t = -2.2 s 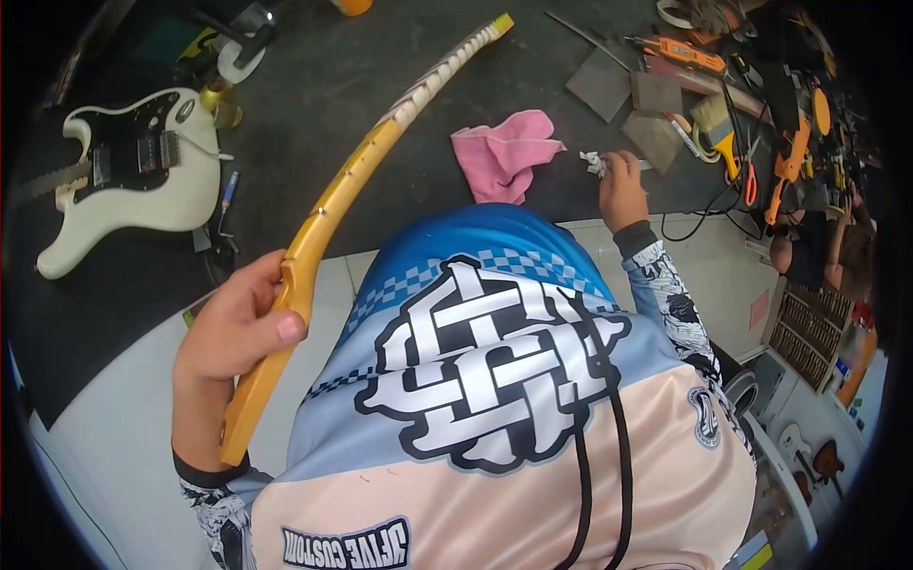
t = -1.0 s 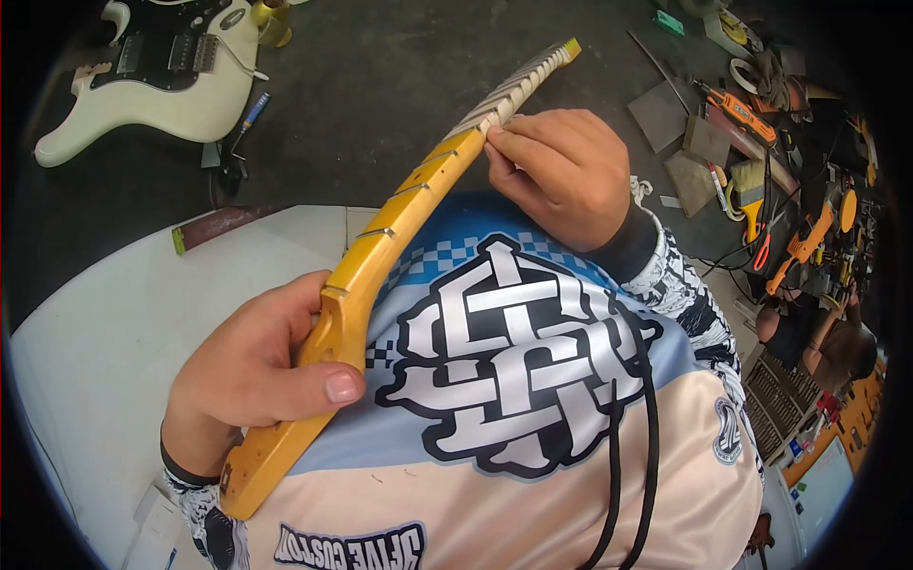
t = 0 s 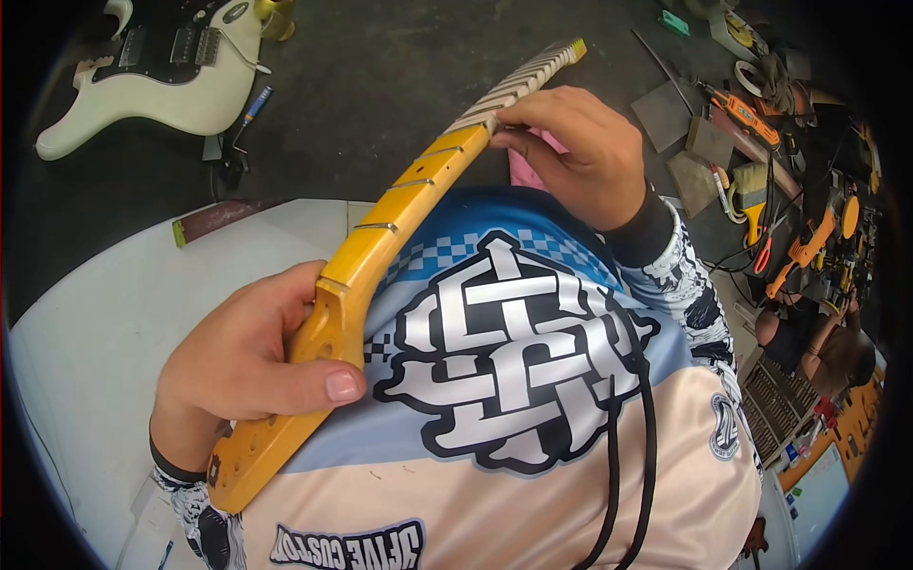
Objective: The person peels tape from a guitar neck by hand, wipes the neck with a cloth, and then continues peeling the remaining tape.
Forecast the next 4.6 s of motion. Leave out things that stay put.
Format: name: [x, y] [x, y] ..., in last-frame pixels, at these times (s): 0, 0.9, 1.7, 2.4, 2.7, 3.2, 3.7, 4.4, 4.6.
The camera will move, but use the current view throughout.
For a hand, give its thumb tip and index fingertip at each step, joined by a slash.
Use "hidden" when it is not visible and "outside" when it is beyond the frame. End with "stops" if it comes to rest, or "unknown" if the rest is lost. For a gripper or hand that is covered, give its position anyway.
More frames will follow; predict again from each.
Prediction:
yellow maple guitar neck: [417, 187] [416, 193] [454, 204] [480, 213] [510, 205] [604, 335] [633, 338] [426, 197] [418, 203]
strip of masking tape: [474, 125] [477, 130] [514, 138] [527, 125] [530, 83] [571, 168] [456, 134] hidden hidden
left hand: [379, 390]/[371, 298] [378, 399]/[358, 308] [396, 427]/[304, 320] [396, 438]/[323, 326] [420, 451]/[334, 357] [539, 479]/[517, 467] [557, 501]/[531, 481] [331, 373]/[338, 313] [321, 350]/[342, 319]
right hand: [502, 143]/[504, 115] [519, 152]/[518, 140] [558, 146]/[555, 129] [542, 105]/[521, 78] [536, 44]/[526, 26] [554, 108]/[550, 91] [487, 102]/[457, 82] [638, 215]/[645, 210] [639, 217]/[652, 203]

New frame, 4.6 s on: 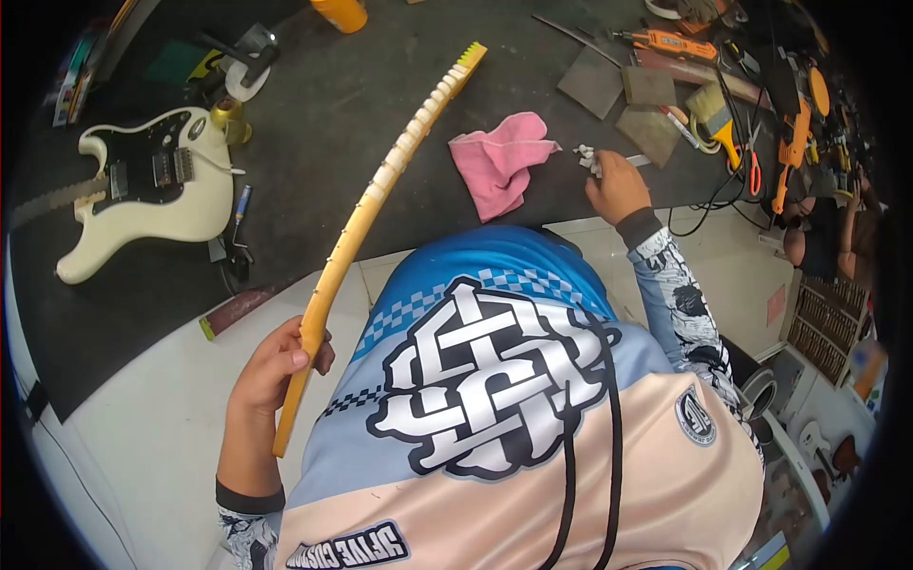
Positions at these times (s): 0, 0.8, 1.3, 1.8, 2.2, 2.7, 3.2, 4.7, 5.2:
yellow maple guitar neck: [357, 225] [365, 244] [360, 246] [340, 240] [355, 224] [353, 216] [365, 221] [357, 217] [359, 230]
strip of masking tape: hidden hidden hidden [393, 148] [402, 145] [403, 144] [406, 147] [410, 149] [412, 153]
left hand: [304, 352]/[330, 337] [336, 318]/[353, 333] [348, 333]/[346, 329] [328, 369]/[334, 321] [346, 369]/[353, 322] [353, 351]/[358, 309] [371, 375]/[369, 314] [363, 350]/[362, 305] [383, 384]/[364, 317]
right hand: [594, 172]/[599, 154] [606, 157]/[606, 146] [605, 150]/[610, 136] [429, 170]/[412, 152] [428, 159]/[420, 144] [432, 154]/[423, 142] [431, 159]/[423, 136] [444, 156]/[430, 142] [453, 145]/[439, 135]

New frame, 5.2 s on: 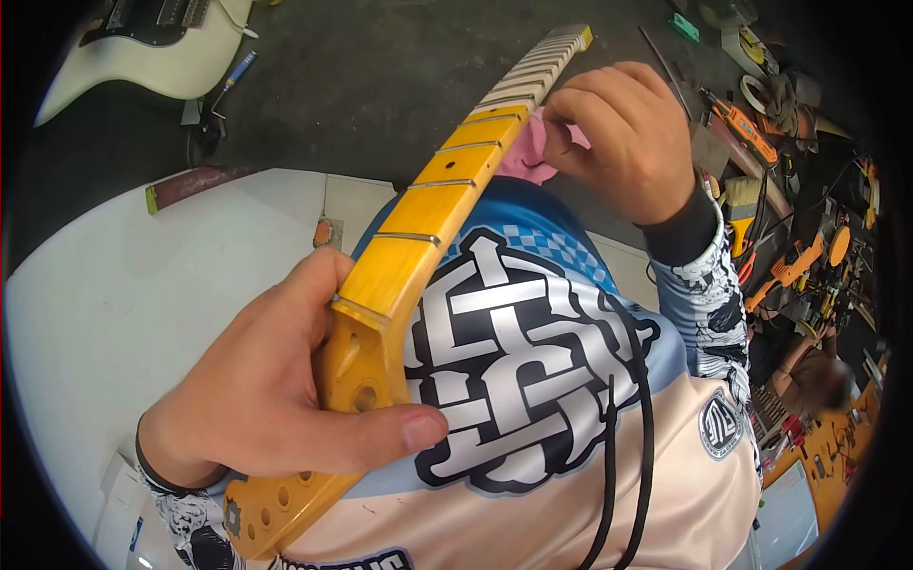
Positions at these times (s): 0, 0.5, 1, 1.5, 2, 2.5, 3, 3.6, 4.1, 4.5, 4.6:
yellow maple guitar neck: [444, 185] [467, 193] [476, 200] [493, 203] [531, 246] [533, 234] [544, 214] [470, 96] [469, 111] [464, 106] [458, 105]
strip of masking tape: [509, 105] [528, 112] [526, 110] [504, 86] [519, 105] [502, 115] [447, 112] [700, 176] hidden hidden hidden
left hand: [447, 433]/[389, 296] [439, 448]/[376, 316] [449, 456]/[344, 339] [455, 458]/[343, 331] [490, 482]/[395, 336] [416, 493]/[340, 365] [460, 465]/[406, 344] [354, 391]/[326, 233] [337, 379]/[332, 228] [352, 368]/[330, 216] [344, 364]/[327, 215]
right hand: [557, 123]/[559, 108] [583, 112]/[585, 92] [547, 119]/[552, 69] [500, 48]/[491, 28] [448, 65]/[451, 54] [435, 95]/[431, 75] [446, 104]/[423, 81] [700, 175]/[709, 172] [633, 214]/[637, 204] [623, 212]/[640, 191] [623, 211]/[643, 191]

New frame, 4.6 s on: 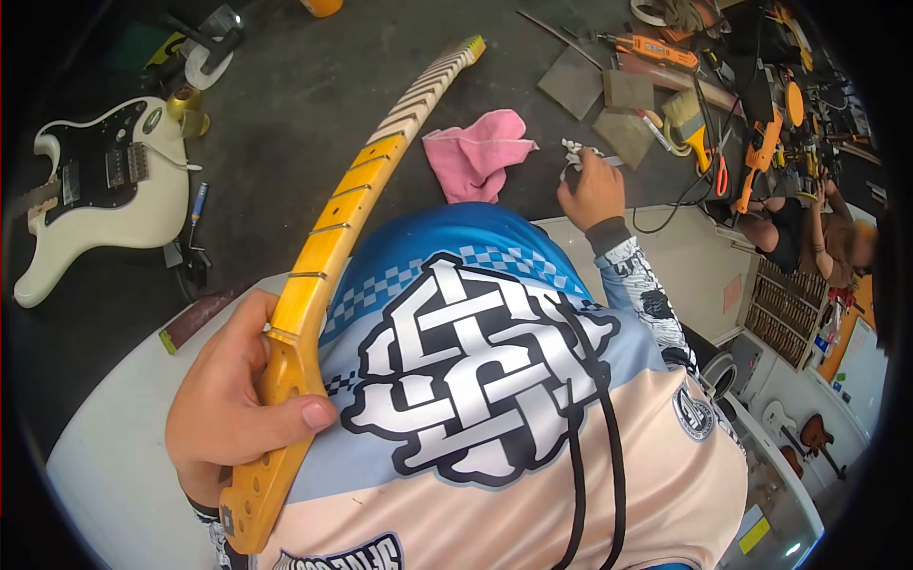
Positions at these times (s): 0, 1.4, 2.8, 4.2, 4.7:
yellow maple guitar neck: [354, 194] [344, 192] [331, 199] [336, 197] [339, 195]
crumpled wad of masking tape: [573, 152] [573, 148] hidden [519, 188] [519, 188]
left hand: [342, 408]/[306, 310] [311, 398]/[297, 310] [261, 375]/[297, 310] [285, 376]/[309, 316] [286, 380]/[312, 318]
right hand: [570, 181]/[578, 155] [567, 150]/[583, 147] [421, 138]/[416, 120] [402, 129]/[395, 110] [406, 140]/[399, 126]

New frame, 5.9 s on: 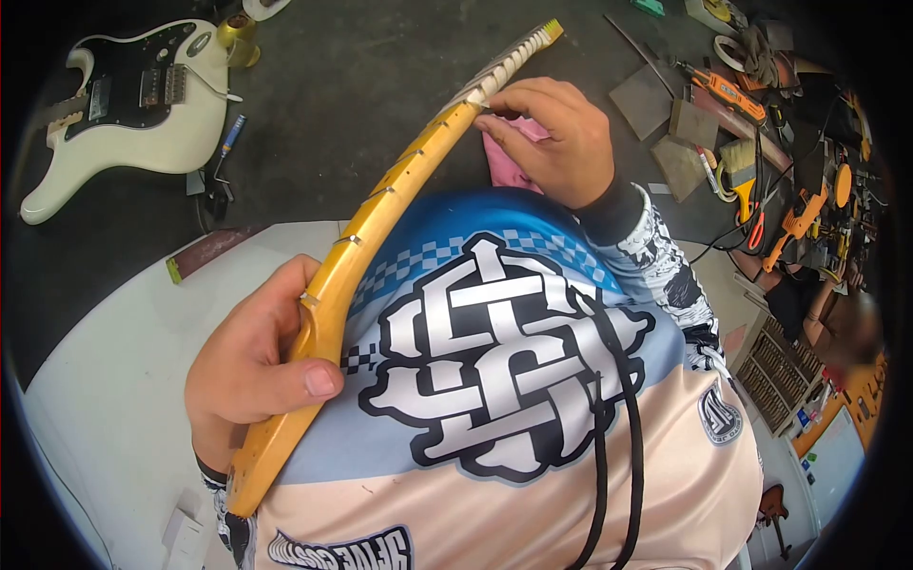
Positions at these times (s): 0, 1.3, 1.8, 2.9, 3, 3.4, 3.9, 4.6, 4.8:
yellow maple guitar neck: [404, 175] [413, 166] [449, 183] [494, 194] [497, 193] [505, 193] [520, 188] [545, 182] [602, 232]
strip of masking tape: [474, 98] [461, 101] [491, 118] [523, 120] [526, 118] [513, 101] [491, 85] [484, 93] [516, 132]
left hand: [337, 376]/[344, 291] [377, 401]/[355, 301] [439, 429]/[360, 338] [496, 464]/[374, 364] [499, 464]/[376, 366] [513, 464]/[383, 383] [521, 469]/[386, 380] [524, 457]/[420, 382] [545, 474]/[506, 428]
right hand: [486, 124]/[491, 102] [506, 147]/[513, 84] [529, 130]/[528, 111] [550, 110]/[535, 95] [546, 101]/[532, 94] [519, 79]/[514, 71] [475, 49]/[467, 46] [447, 73]/[439, 70] [483, 122]/[470, 115]

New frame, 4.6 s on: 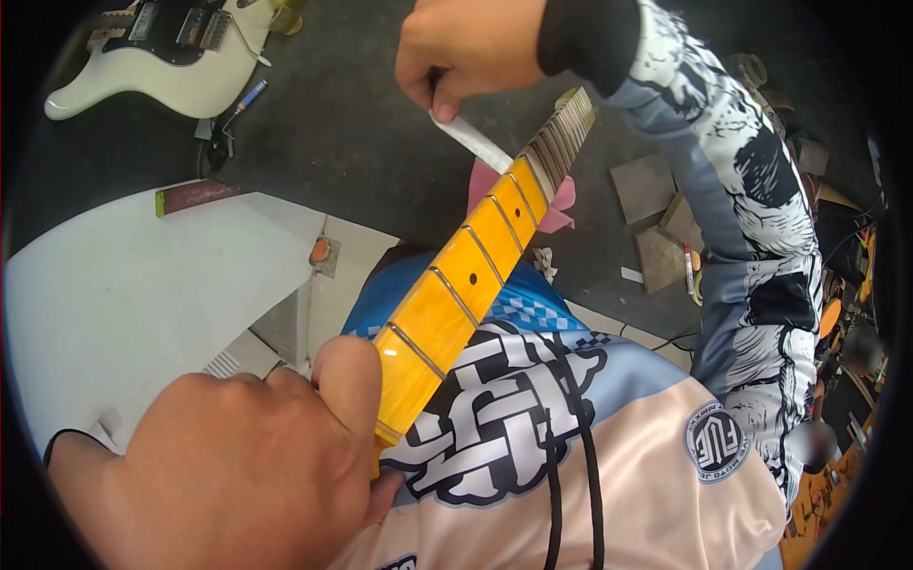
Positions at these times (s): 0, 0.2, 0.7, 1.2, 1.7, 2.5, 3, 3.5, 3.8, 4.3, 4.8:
yellow maple guitar neck: [482, 256] [520, 322] [564, 274] [481, 194] [476, 190] [503, 209] [512, 211] [508, 211] [484, 219] [501, 202] [540, 223]
crumpled wad of masking tape: [544, 262] [544, 262] [544, 262] [544, 262] [558, 263] [676, 319] [674, 322] [684, 324] [689, 325] [704, 332] [704, 332]
strip of masking tape: [472, 141] [492, 188] [491, 184] [696, 197] hidden hidden hidden hidden hidden hidden hidden
left hand: [383, 493]/[306, 402] [402, 513]/[367, 465] [470, 500]/[406, 421] [365, 376]/[326, 235] [338, 348]/[320, 238] [381, 376]/[355, 261] [393, 385]/[364, 268] [388, 382]/[363, 273] [394, 383]/[355, 273] [375, 289]/[388, 288] [459, 354]/[446, 337]
right hand: [441, 112]/[438, 105] [461, 170]/[453, 159] [469, 164]/[462, 156] [696, 216]/[703, 209] [560, 291]/[573, 278] [674, 332]/[682, 326] [674, 326]/[695, 327] [679, 331]/[686, 327] [697, 328]/[706, 327] [632, 237]/[643, 224] [578, 183]/[584, 167]

